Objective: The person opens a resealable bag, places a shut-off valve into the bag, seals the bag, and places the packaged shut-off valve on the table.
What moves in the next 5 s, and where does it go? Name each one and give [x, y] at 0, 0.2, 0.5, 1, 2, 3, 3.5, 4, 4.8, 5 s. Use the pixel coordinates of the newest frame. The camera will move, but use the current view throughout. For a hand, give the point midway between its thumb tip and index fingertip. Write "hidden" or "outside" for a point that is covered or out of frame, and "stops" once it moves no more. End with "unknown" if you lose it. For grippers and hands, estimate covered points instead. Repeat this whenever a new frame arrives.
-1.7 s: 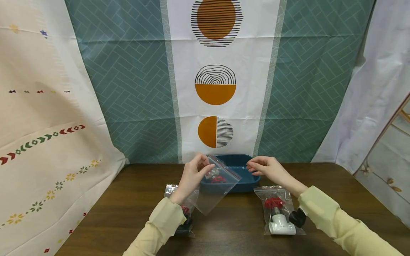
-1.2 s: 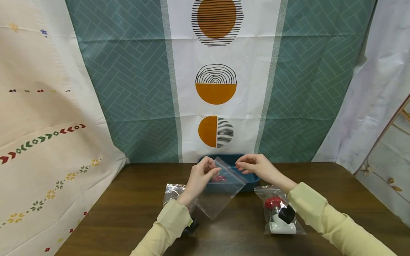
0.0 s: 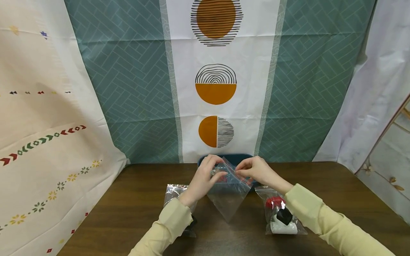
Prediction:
clear resealable plastic bag: [228, 191] [229, 192] [233, 191] [233, 192] [235, 191] [236, 198] [232, 199] [224, 200] [221, 200] [220, 200]
left hand: [224, 170] [229, 175] [230, 180] [231, 193] [232, 183] [229, 187] [225, 187] [217, 188] [212, 189] [211, 190]
right hand: [234, 173] [233, 173] [234, 173] [239, 168] [240, 168] [235, 172] [231, 167] [229, 166] [224, 169] [223, 170]

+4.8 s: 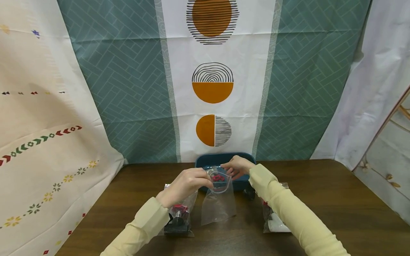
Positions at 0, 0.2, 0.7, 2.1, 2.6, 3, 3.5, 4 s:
metal shut-off valve with red handwheel: [215, 174] [215, 174] [215, 174] [215, 174] [221, 171] [224, 169] [229, 166] [234, 166]
right hand: [221, 168] [221, 169] [215, 173] [215, 179] [219, 168] [220, 166] [224, 163] [226, 161]

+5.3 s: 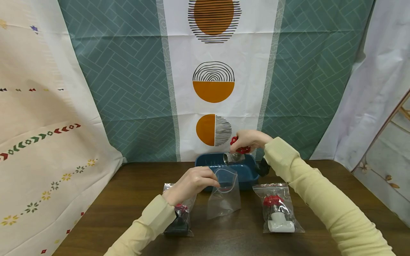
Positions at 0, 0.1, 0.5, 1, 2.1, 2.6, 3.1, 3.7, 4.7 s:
clear resealable plastic bag: [224, 194] [225, 194] [226, 193] [228, 192] [226, 192] [227, 196] [230, 196] [233, 202] [234, 202]
metal shut-off valve with red handwheel: [236, 151] [236, 150] [235, 150] [233, 153] [236, 168] [233, 178] [232, 186] [234, 197] [235, 200]
left hand: [215, 186] [216, 186] [218, 187] [218, 183] [219, 182] [218, 185] [220, 189] [222, 192] [223, 195]
right hand: [231, 150] [232, 148] [229, 141] [228, 142] [229, 161] [228, 174] [229, 178] [228, 188] [235, 193]

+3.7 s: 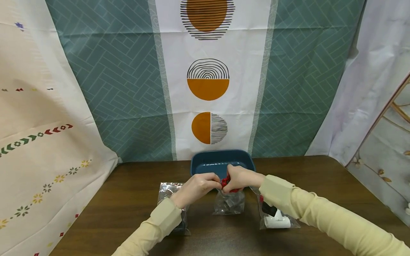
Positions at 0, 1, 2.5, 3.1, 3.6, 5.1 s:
right hand: [224, 186] [231, 191] [239, 185] [242, 183] [245, 180] [248, 183]

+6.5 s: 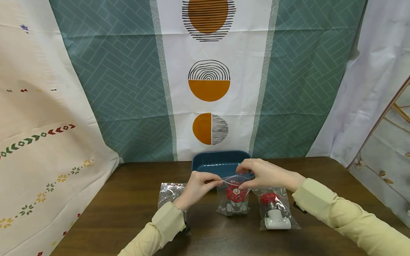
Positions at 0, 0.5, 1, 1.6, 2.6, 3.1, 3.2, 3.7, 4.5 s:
right hand: [236, 182] [225, 183] [225, 183] [224, 184] [226, 186] [228, 185] stops

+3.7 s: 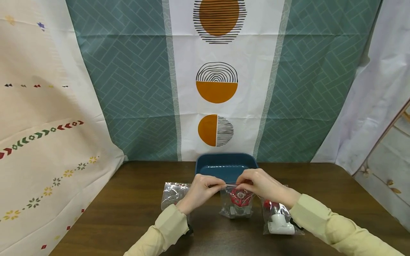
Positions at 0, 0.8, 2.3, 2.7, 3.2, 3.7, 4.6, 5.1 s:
right hand: [235, 189] [235, 189] [240, 190] [243, 191] [244, 191] [247, 192] [248, 192] [253, 190]

